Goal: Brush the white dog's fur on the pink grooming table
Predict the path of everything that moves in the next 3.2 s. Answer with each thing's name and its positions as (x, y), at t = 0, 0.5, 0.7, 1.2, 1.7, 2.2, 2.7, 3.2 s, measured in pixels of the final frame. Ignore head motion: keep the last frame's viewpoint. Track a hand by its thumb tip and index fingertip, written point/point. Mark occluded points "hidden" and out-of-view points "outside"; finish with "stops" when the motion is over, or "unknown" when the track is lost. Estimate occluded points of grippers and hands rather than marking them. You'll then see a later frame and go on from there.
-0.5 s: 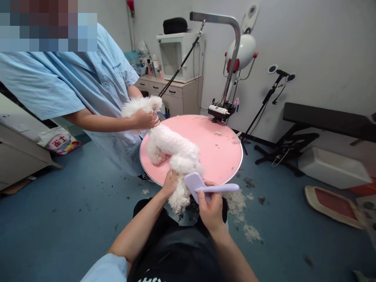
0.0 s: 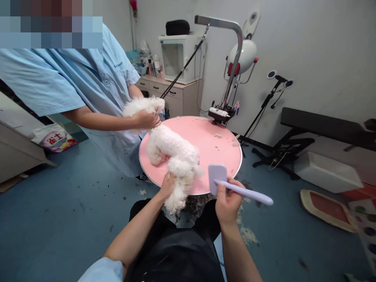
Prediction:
lavender slicker brush: (227, 185) (218, 183) (220, 184) (216, 184) (214, 184) (197, 188) (196, 188) (203, 189)
right hand: (213, 182)/(220, 178) (208, 182)/(212, 177) (209, 184)/(214, 179) (205, 184)/(210, 178) (206, 184)/(211, 178) (202, 186)/(206, 181) (200, 187)/(204, 182) (203, 187)/(208, 181)

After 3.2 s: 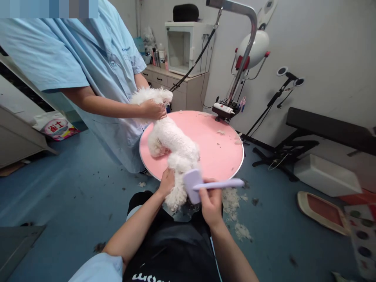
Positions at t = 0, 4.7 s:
lavender slicker brush: (203, 186) (217, 179)
right hand: (204, 185)/(209, 179) (208, 175)/(214, 173)

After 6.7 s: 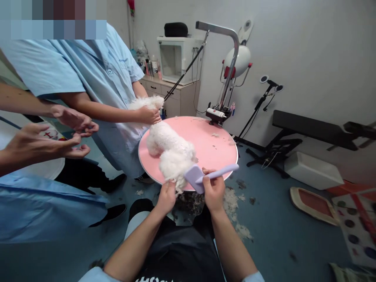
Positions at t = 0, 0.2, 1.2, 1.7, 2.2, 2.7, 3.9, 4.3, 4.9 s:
lavender slicker brush: (204, 177) (227, 181) (198, 173) (192, 182) (216, 172) (216, 171) (180, 211) (166, 209) (167, 210)
left hand: (173, 177)/(182, 181) (172, 177)/(181, 179) (169, 178)/(176, 189) (171, 181)/(177, 188) (169, 181)/(175, 185) (169, 182)/(174, 189) (175, 185)/(174, 190) (180, 176)/(176, 170) (180, 177)/(178, 167)
right hand: (202, 179)/(204, 175) (216, 180)/(221, 178) (205, 173)/(208, 170) (204, 170)/(206, 168) (205, 170)/(208, 168) (204, 172)/(208, 170) (176, 192)/(175, 198) (168, 206)/(167, 207) (168, 208)/(166, 203)

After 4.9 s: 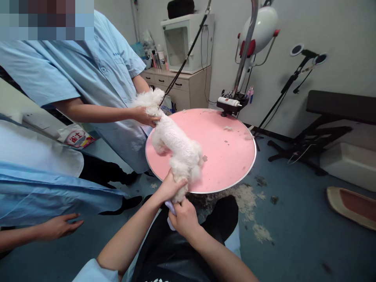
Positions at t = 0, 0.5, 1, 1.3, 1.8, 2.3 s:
lavender slicker brush: (171, 212) (184, 220) (194, 177) (199, 168) (203, 167) (198, 169)
right hand: (172, 211)/(170, 205) (185, 211)/(186, 211) (196, 180)/(199, 177) (194, 174)/(196, 169) (199, 170)/(202, 165) (198, 172)/(201, 169)

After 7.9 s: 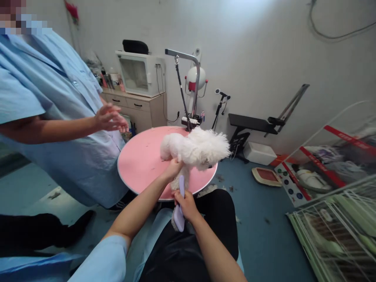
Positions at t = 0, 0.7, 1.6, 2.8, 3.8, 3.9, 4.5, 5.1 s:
lavender slicker brush: (180, 208) (204, 171) (229, 156) (204, 168) (210, 184) (202, 204) (183, 205) (202, 173)
left hand: (188, 160)/(187, 162) (195, 178)/(193, 168) (196, 180)/(194, 169) (196, 181)/(194, 171) (184, 174)/(185, 176) (186, 174)/(186, 176) (193, 175)/(187, 168) (183, 174)/(186, 177)
right hand: (176, 191)/(174, 197) (207, 177)/(209, 173) (219, 159)/(222, 158) (206, 164)/(208, 160) (209, 175)/(209, 178) (199, 189)/(200, 192) (178, 210)/(176, 207) (204, 172)/(206, 171)

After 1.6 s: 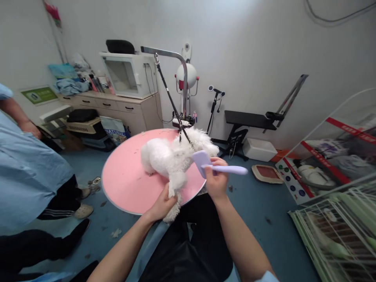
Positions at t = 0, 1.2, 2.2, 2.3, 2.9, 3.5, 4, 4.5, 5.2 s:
lavender slicker brush: (211, 167) (182, 183) (194, 197) (185, 222) (167, 220) (187, 184) (186, 192) (215, 185) (192, 194)
small fluffy white dog: (175, 157) (175, 155) (170, 155) (169, 155) (172, 156) (166, 160) (168, 159) (175, 158) (179, 156)
left hand: (179, 194)/(178, 180) (179, 194)/(178, 182) (167, 186)/(170, 187) (169, 185)/(171, 187) (176, 187)/(172, 178) (167, 186)/(171, 188) (170, 188)/(172, 190) (171, 181)/(175, 189) (174, 181)/(178, 189)
right hand: (200, 171)/(204, 169) (185, 178)/(188, 173) (193, 187)/(194, 189) (182, 203)/(184, 207) (161, 227)/(159, 224) (188, 182)/(192, 180) (192, 184)/(194, 183) (206, 182)/(209, 182) (197, 189)/(199, 187)

